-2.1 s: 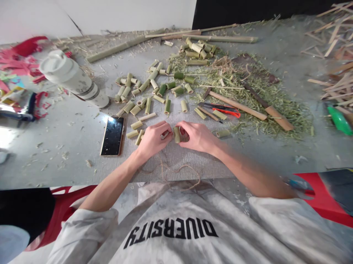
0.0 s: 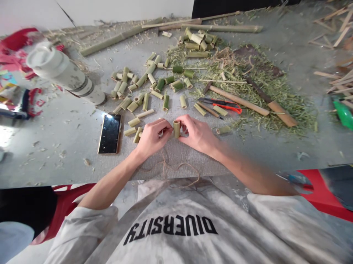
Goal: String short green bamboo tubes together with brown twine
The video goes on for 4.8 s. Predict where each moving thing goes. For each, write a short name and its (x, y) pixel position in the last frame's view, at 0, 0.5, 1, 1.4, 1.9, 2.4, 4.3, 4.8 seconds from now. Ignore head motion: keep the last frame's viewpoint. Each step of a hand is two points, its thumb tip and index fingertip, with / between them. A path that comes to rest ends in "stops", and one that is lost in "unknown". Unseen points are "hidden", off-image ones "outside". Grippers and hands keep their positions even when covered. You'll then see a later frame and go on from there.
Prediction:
short green bamboo tube: (177, 129) (177, 129) (177, 129) (177, 129) (175, 128) (173, 134) stops
length of brown twine: (175, 168) (175, 167) (175, 167) (174, 167) (174, 168) (173, 168) (193, 120) (190, 121)
left hand: (168, 130)/(169, 135) (169, 127)/(168, 135) (168, 128)/(169, 126) (169, 130)/(171, 125) (175, 133)/(174, 122) (172, 136)/(169, 136) (175, 138)/(173, 136) (175, 141)/(175, 138)
right hand: (180, 135)/(176, 123) (179, 135)/(175, 123) (179, 135)/(175, 122) (178, 135)/(176, 122) (176, 137)/(174, 123) (175, 142)/(173, 131) (227, 82)/(227, 95) unknown

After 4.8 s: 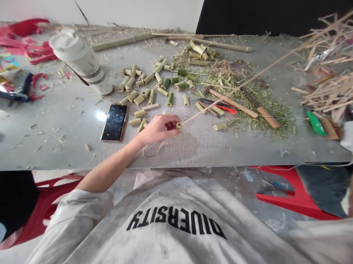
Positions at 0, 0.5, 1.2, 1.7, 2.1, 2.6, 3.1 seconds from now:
short green bamboo tube: (178, 126) (179, 127) (182, 130) (185, 132) (182, 131) (184, 134) (184, 133)
length of brown twine: (195, 111) (194, 108) (192, 124) (192, 121) (192, 123) (195, 126) (197, 126)

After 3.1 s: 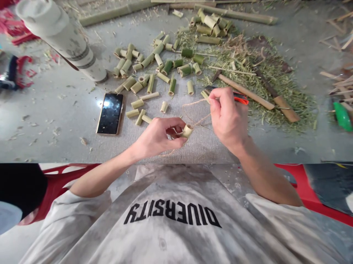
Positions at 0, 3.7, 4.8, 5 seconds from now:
short green bamboo tube: (186, 131) (154, 138) stops
length of brown twine: (202, 120) hidden (163, 125) (167, 126)
left hand: (184, 138)/(184, 136) (190, 87)/(185, 44) (165, 123)/(163, 129) (166, 124)/(165, 128)

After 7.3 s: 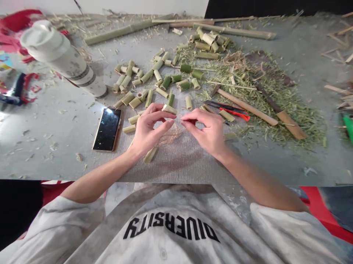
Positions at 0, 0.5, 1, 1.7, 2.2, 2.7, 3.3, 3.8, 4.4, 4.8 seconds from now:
short green bamboo tube: (169, 110) (174, 116) (175, 115) (173, 113) (175, 116) (174, 115) (172, 111) (170, 116) (175, 120) (177, 122)
length of brown twine: (174, 135) (176, 138) (177, 138) (177, 137) (178, 137) (178, 137) (178, 133) (178, 128) (180, 134) (177, 137)
left hand: (175, 121)/(177, 118) (178, 125)/(177, 125) (177, 125)/(177, 125) (177, 122)/(176, 123) (180, 125)/(177, 127) (177, 125)/(177, 126) (174, 120)/(171, 121) (169, 112)/(161, 114) (175, 118)/(171, 115) (180, 125)/(173, 119)
right hand: (181, 121)/(180, 123) (179, 127)/(179, 126) (182, 124)/(180, 127) (181, 125)/(180, 127) (181, 125)/(179, 129) (182, 125)/(185, 132) (185, 122)/(189, 131) (186, 123)/(190, 132) (184, 125)/(188, 134) (182, 127)/(183, 132)

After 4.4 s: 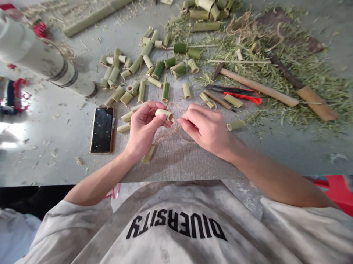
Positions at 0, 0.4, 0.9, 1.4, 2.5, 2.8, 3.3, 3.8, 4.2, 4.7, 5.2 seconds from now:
short green bamboo tube: (164, 115) (167, 118) (161, 113) (164, 112) (168, 113) (166, 118) (162, 122) (159, 126) (162, 129) (160, 126) (158, 123)
length of brown twine: (175, 130) (172, 134) (172, 130) (174, 124) (179, 122) (176, 127) (181, 124) (178, 125) (175, 121) (177, 125) (176, 122)
left hand: (167, 112)/(164, 109) (173, 119)/(167, 113) (167, 111)/(160, 108) (164, 109)/(162, 107) (167, 110)/(165, 109) (167, 112)/(166, 113) (166, 114)/(169, 115) (166, 115)/(170, 117) (180, 128)/(171, 137) (178, 125)/(173, 135) (174, 120)/(170, 131)
right hand: (179, 119)/(185, 129) (177, 121)/(180, 127) (180, 123)/(179, 115) (185, 118)/(181, 122) (189, 119)/(180, 116) (186, 113)/(180, 114) (204, 119)/(202, 124) (199, 120)/(199, 124) (190, 129)/(192, 135) (186, 123)/(182, 126) (183, 115)/(183, 120)

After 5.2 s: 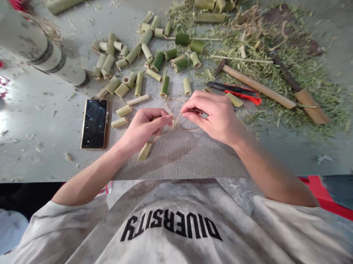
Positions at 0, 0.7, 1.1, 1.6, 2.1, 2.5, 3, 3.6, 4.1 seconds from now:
short green bamboo tube: (156, 120) (162, 108) (162, 110) (167, 112) (170, 115) (171, 115) (170, 115) (170, 115) (168, 117)
length of brown twine: (175, 119) (176, 111) (176, 116) (177, 118) (177, 120) (177, 121) (177, 120) (177, 120) (172, 128)
left hand: (174, 116)/(169, 128) (161, 100)/(166, 99) (163, 98)/(165, 99) (166, 101)/(168, 101) (169, 104)/(170, 104) stops
right hand: (184, 112)/(183, 118) (187, 113)/(185, 117) (185, 117)/(183, 123) (187, 115)/(180, 123) (185, 116)/(177, 119) (186, 116)/(176, 118) (186, 114)/(179, 121) (185, 114)/(180, 122) (182, 123)/(176, 129)

